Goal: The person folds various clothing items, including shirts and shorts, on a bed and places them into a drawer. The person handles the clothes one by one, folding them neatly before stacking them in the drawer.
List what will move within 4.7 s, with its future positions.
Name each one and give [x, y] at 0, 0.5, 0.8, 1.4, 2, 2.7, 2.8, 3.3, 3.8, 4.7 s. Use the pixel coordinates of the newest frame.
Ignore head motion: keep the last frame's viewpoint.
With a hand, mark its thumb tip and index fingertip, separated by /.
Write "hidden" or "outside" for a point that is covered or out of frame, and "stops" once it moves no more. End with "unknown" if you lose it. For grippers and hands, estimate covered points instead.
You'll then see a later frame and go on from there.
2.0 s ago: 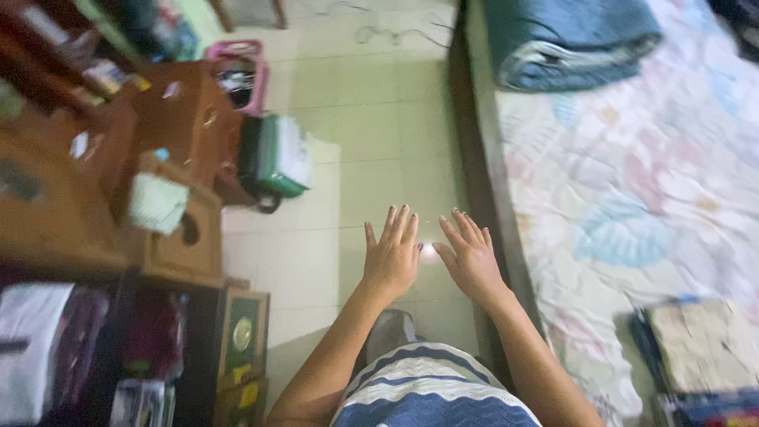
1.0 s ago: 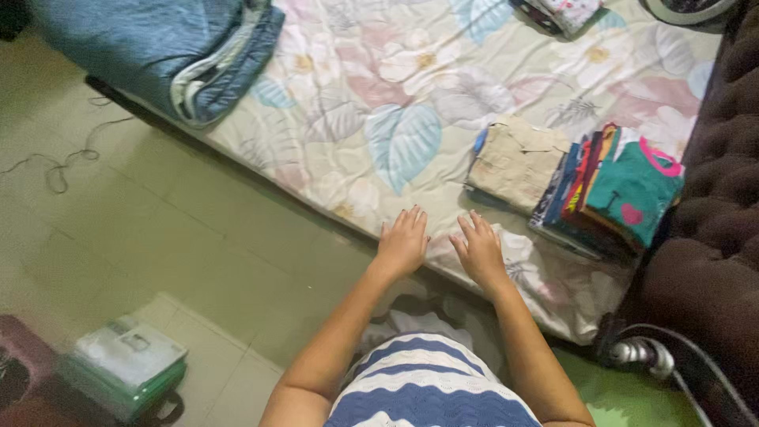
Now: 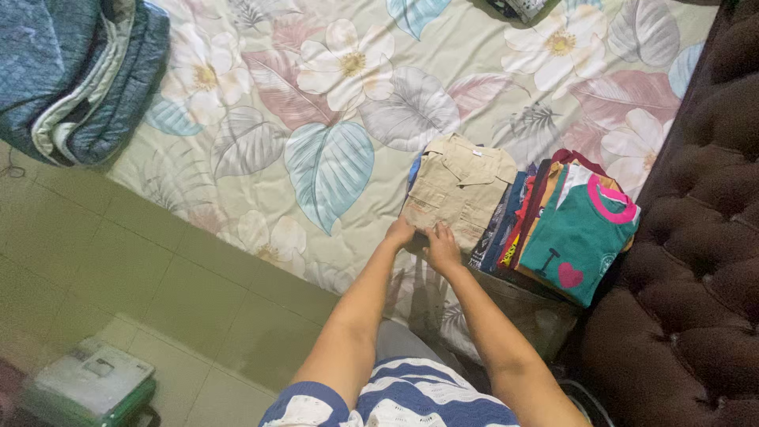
beige collared button shirt: [458, 190] [464, 191] [469, 190] [442, 217] [420, 250] [356, 328] [344, 347] outside outside hidden
left hand: [417, 224]/[407, 214] [424, 218]/[419, 220] [440, 198]/[441, 200] [415, 227]/[412, 204] [392, 264]/[384, 238] [338, 345]/[324, 318] [326, 367]/[310, 343] outside outside unknown
right hand: [424, 250]/[426, 228] [423, 244]/[435, 220] [454, 225]/[451, 200] [470, 243]/[465, 238] [454, 272]/[451, 251] [401, 330]/[389, 307] [389, 342]/[375, 319] [363, 389]/[343, 378] outside outside

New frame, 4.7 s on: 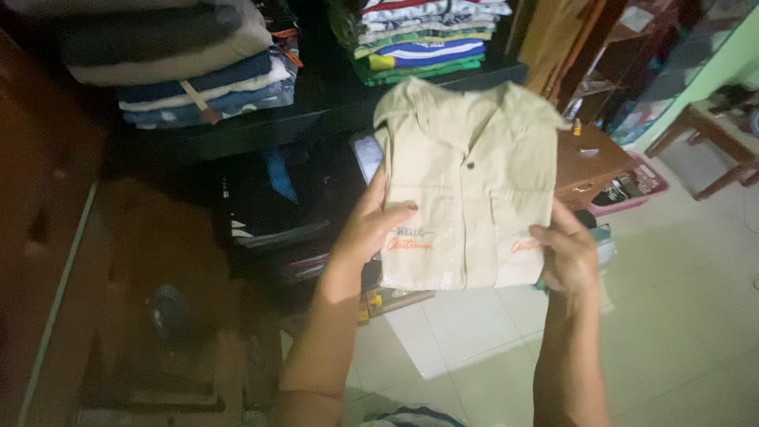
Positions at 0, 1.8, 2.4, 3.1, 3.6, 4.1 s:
beige collared button shirt: [467, 190] outside hidden hidden hidden hidden
left hand: [412, 212]/[401, 153] outside [352, 71]/[323, 16] [410, 225]/[416, 177] [475, 324]/[499, 290] outside
right hand: [534, 234]/[527, 192] outside [438, 63]/[448, 22] [452, 227]/[467, 197] [511, 334]/[533, 315] outside

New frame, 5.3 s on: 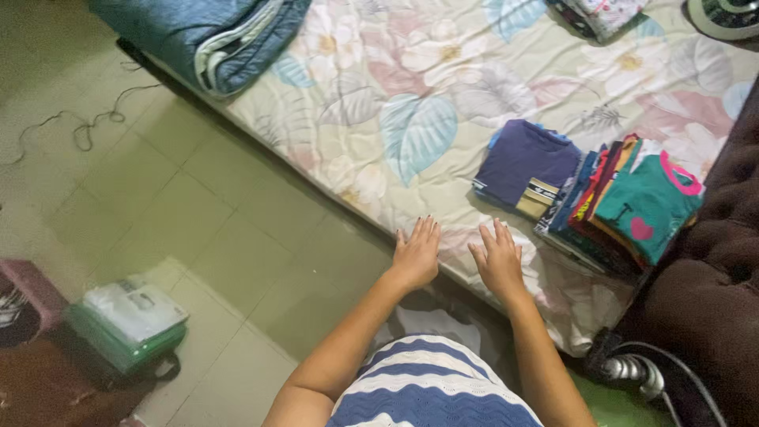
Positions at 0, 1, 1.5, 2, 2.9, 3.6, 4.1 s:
navy Adidas T-shirt with tan patch: [528, 168] [528, 168] [509, 155] [504, 156] [454, 213] [374, 270] [286, 405]
left hand: [430, 255]/[435, 226] [483, 182]/[483, 182] [484, 173]/[482, 175] [477, 156]/[480, 152] [428, 218]/[426, 199] [356, 304]/[333, 275] outside/[242, 425]
right hand: [470, 247]/[481, 225] [489, 197]/[490, 178] [490, 188]/[496, 169] [507, 170]/[502, 157] [484, 204]/[486, 198] [404, 246]/[391, 236] [311, 335]/[289, 331]

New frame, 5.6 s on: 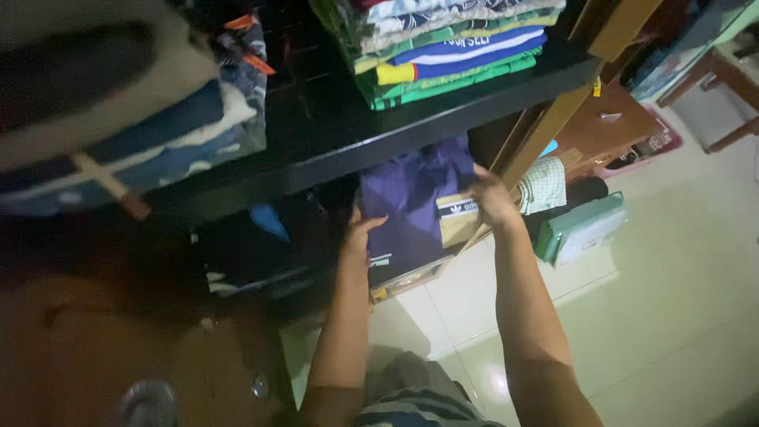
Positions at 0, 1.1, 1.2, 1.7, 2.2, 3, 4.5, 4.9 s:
navy Adidas T-shirt with tan patch: [417, 204] [417, 186] [443, 143] stops
left hand: [382, 221]/[369, 185] [394, 211]/[389, 187] [397, 216]/[389, 194] [461, 240]/[459, 210] [577, 366]/[592, 338] outside outside outside
right hand: [469, 192]/[458, 161] [453, 182]/[461, 165] [453, 190]/[463, 170] [483, 251]/[503, 234] [590, 384]/[613, 377] outside outside outside

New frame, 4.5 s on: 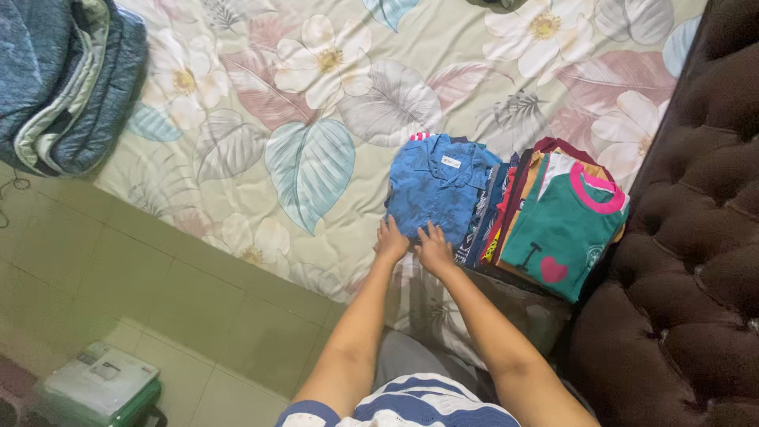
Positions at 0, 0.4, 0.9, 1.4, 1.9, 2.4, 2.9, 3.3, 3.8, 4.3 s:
blue patterned collared shirt: [436, 190] [438, 188] [434, 191] [426, 216] [410, 254] [328, 361] outside outside outside outside
left hand: [407, 235]/[388, 214] [404, 229]/[391, 215] [407, 203]/[410, 204] [398, 232]/[398, 213] [379, 275]/[380, 242] [303, 392]/[288, 353] outside outside outside outside
right hand: [416, 249]/[420, 229] [415, 249]/[420, 221] [422, 235]/[416, 213] [465, 221]/[449, 221] [440, 253]/[435, 233] [364, 330]/[350, 309] outside outside outside outside

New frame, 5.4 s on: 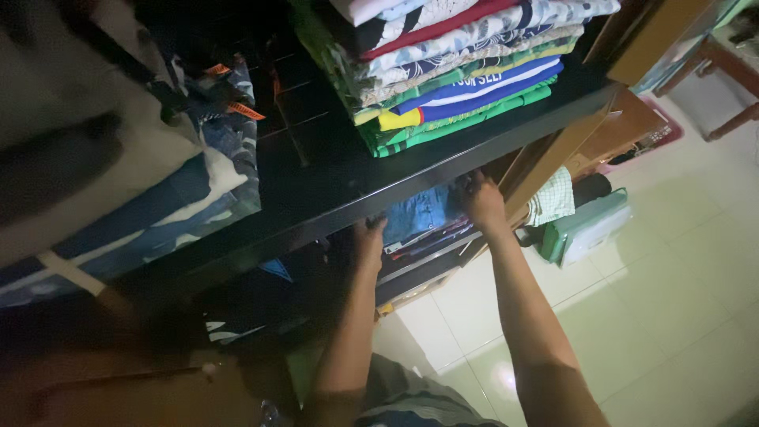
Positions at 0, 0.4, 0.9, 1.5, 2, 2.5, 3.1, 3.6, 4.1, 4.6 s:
blue patterned collared shirt: [417, 213] [423, 211] [438, 194] [438, 194] [438, 194] hidden hidden hidden hidden hidden
left hand: [386, 218]/[375, 204] [399, 230]/[387, 206] [409, 270]/[398, 243] [515, 339]/[521, 309] outside outside outside outside outside outside
right hand: [463, 190]/[471, 179] [475, 187]/[482, 162] [451, 247]/[469, 222] [527, 346]/[545, 329] outside outside outside outside outside outside

